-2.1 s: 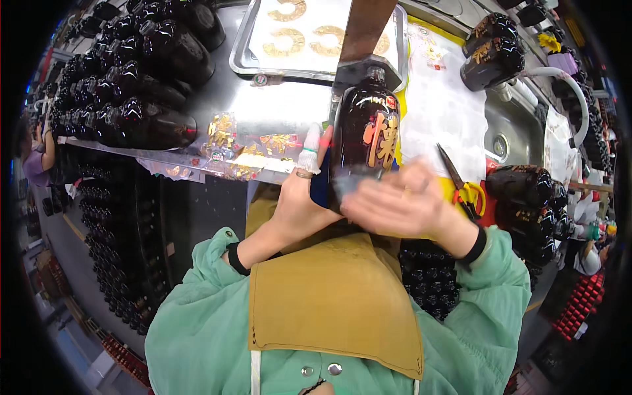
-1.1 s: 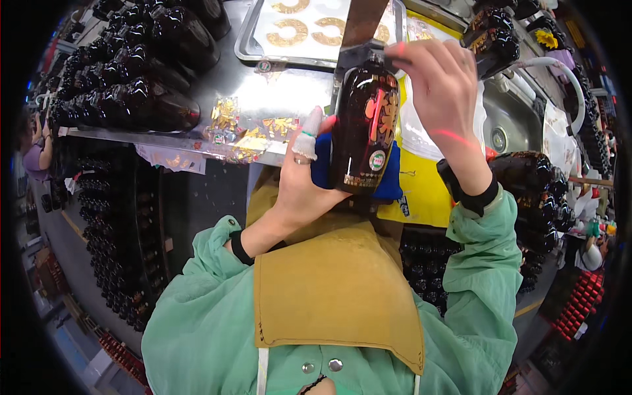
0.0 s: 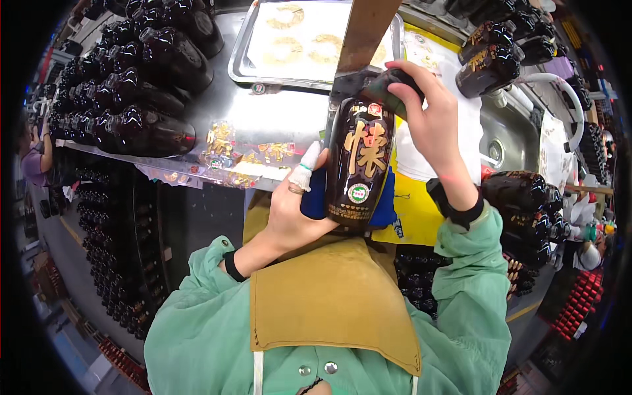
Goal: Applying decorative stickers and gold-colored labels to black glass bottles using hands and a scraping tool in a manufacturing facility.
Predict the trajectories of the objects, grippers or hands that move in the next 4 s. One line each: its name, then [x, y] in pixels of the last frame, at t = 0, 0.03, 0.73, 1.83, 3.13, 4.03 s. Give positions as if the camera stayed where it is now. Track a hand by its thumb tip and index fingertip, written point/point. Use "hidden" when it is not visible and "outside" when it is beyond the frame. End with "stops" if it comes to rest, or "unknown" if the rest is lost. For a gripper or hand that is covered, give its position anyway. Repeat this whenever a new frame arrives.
black glass bottle with gold label: [359, 158] [359, 158] [357, 155] [358, 154] [360, 143] [358, 153]
dark green scraper card: [385, 90] [385, 88] [363, 102] [454, 124] [369, 218] [364, 127]
left hand: [345, 211]/[317, 145] [344, 210]/[316, 145] [349, 208]/[299, 137] [361, 225]/[379, 155] [334, 220]/[336, 190] [342, 201]/[327, 152]
right hand: [394, 87]/[392, 66] [395, 84]/[391, 64] [374, 127]/[364, 107] [457, 118]/[469, 102] [378, 227]/[371, 228] [377, 139]/[381, 120]

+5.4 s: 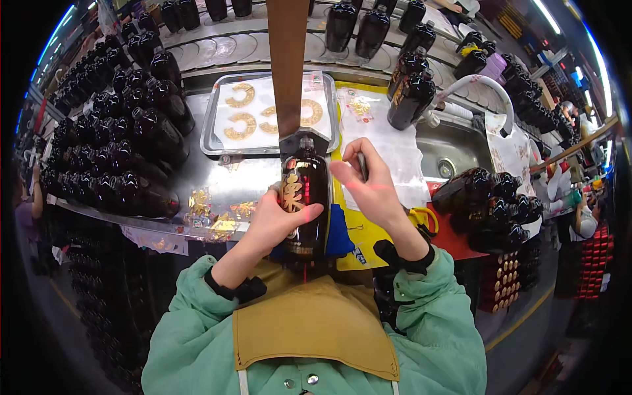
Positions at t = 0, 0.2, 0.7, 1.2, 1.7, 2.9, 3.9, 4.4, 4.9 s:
black glass bottle with gold label: [305, 199] [325, 229] [393, 103] [382, 73] stops
black glass bottle: [144, 197] [144, 197] [144, 197] [144, 197] [145, 193] [314, 215] [306, 200] stops
dark green scraper card: [362, 166] [373, 171] hidden hidden hidden [350, 251] hidden hidden hidden
gold character decal: hidden hidden hidden hidden hidden [355, 108] [355, 108] [356, 115] [384, 148]
left hand: [320, 210]/[300, 195] [334, 252]/[323, 209] [314, 206]/[277, 145] [226, 185]/[193, 154] [163, 183]/[123, 174] [291, 171]/[318, 180] [301, 185]/[287, 162] [290, 206]/[278, 181] [304, 240]/[274, 183]
right hand: [335, 165]/[342, 159] [347, 172]/[352, 162] [420, 74]/[426, 72] [388, 48]/[393, 50] [393, 46]/[403, 44] [314, 266]/[340, 202] [370, 163]/[365, 156] [364, 135]/[356, 128] [398, 157]/[405, 158]

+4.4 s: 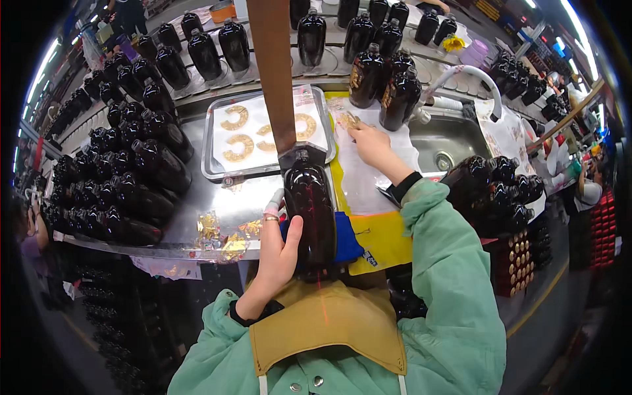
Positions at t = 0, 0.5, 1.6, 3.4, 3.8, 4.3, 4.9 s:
black glass bottle: [310, 212] [308, 215] [268, 201] [311, 210] stops
dark green scraper card: hidden hidden [434, 143] [344, 171] [344, 172] [343, 172] [353, 193]
gold character decal: [349, 121] [381, 150] [396, 150] [307, 202] stops
left hand: [296, 218]/[282, 196] [313, 249]/[278, 198] [245, 232]/[265, 203] [326, 237]/[294, 199] [328, 239]/[294, 199] [327, 241]/[295, 197] [308, 211]/[291, 187]
right hand: [359, 141]/[351, 134] [395, 158]/[402, 157] [413, 138]/[414, 132] [310, 176]/[314, 162] [310, 180]/[314, 162] [310, 181]/[313, 161] [323, 192]/[327, 170]

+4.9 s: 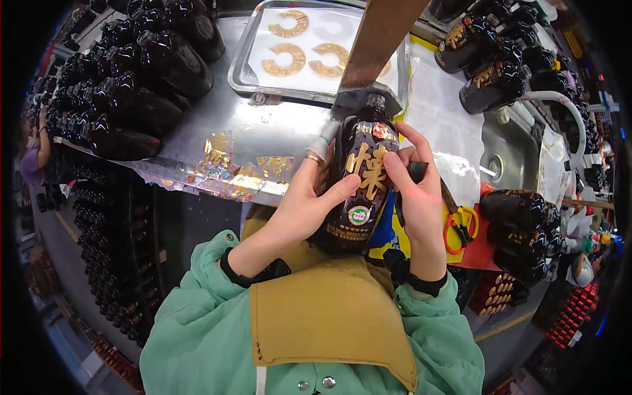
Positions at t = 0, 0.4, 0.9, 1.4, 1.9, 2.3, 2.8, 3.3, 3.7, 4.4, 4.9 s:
dark green scraper card: [416, 173] [422, 154] [422, 147] [413, 176] [412, 177] [410, 169] [357, 102] [420, 139] [425, 147] [372, 184] [334, 266]
gold character decal: [366, 175] [366, 173] [366, 175] [366, 178] [367, 175] [366, 174] [368, 167] [369, 157] [369, 155] [371, 149] [368, 159]
left hand: [359, 176]/[342, 132] [359, 177]/[340, 131] [359, 179]/[339, 131] [351, 154]/[341, 119] [350, 149]/[342, 115] [352, 150]/[341, 117] [375, 189]/[343, 133] [377, 200]/[347, 142] [374, 209]/[345, 154] [351, 230]/[341, 153] [319, 177]/[344, 164]
right hand: [382, 157]/[394, 129] [386, 134]/[394, 116] [383, 129]/[388, 113] [381, 161]/[391, 132] [372, 178]/[390, 130] [381, 173]/[395, 127] [392, 144]/[372, 118] [423, 140]/[420, 118] [433, 146]/[430, 122] [388, 204]/[377, 201] [355, 266]/[349, 263]

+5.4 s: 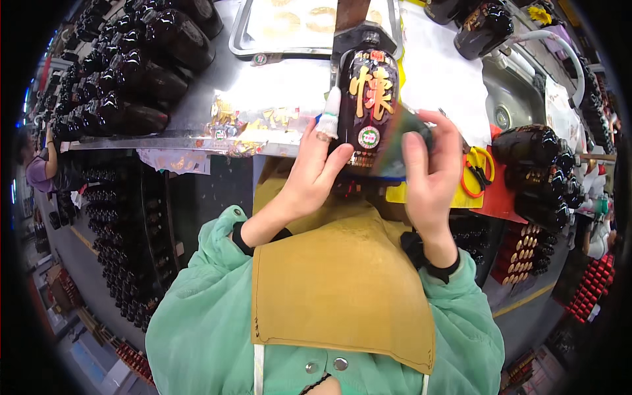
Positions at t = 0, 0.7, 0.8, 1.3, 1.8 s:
dark green scraper card: [400, 141] [425, 94] [424, 78] [411, 76] [411, 79]
gold character decal: [372, 97] [368, 108] stops
left hand: [345, 148]/[336, 104] [347, 101]/[321, 63] [341, 70]/[327, 49] [356, 58]/[356, 55] [362, 57]/[364, 57]
right hand: [410, 135]/[418, 115] [430, 82]/[431, 72] [429, 70]/[428, 57] [382, 61]/[384, 61] [382, 65]/[383, 66]

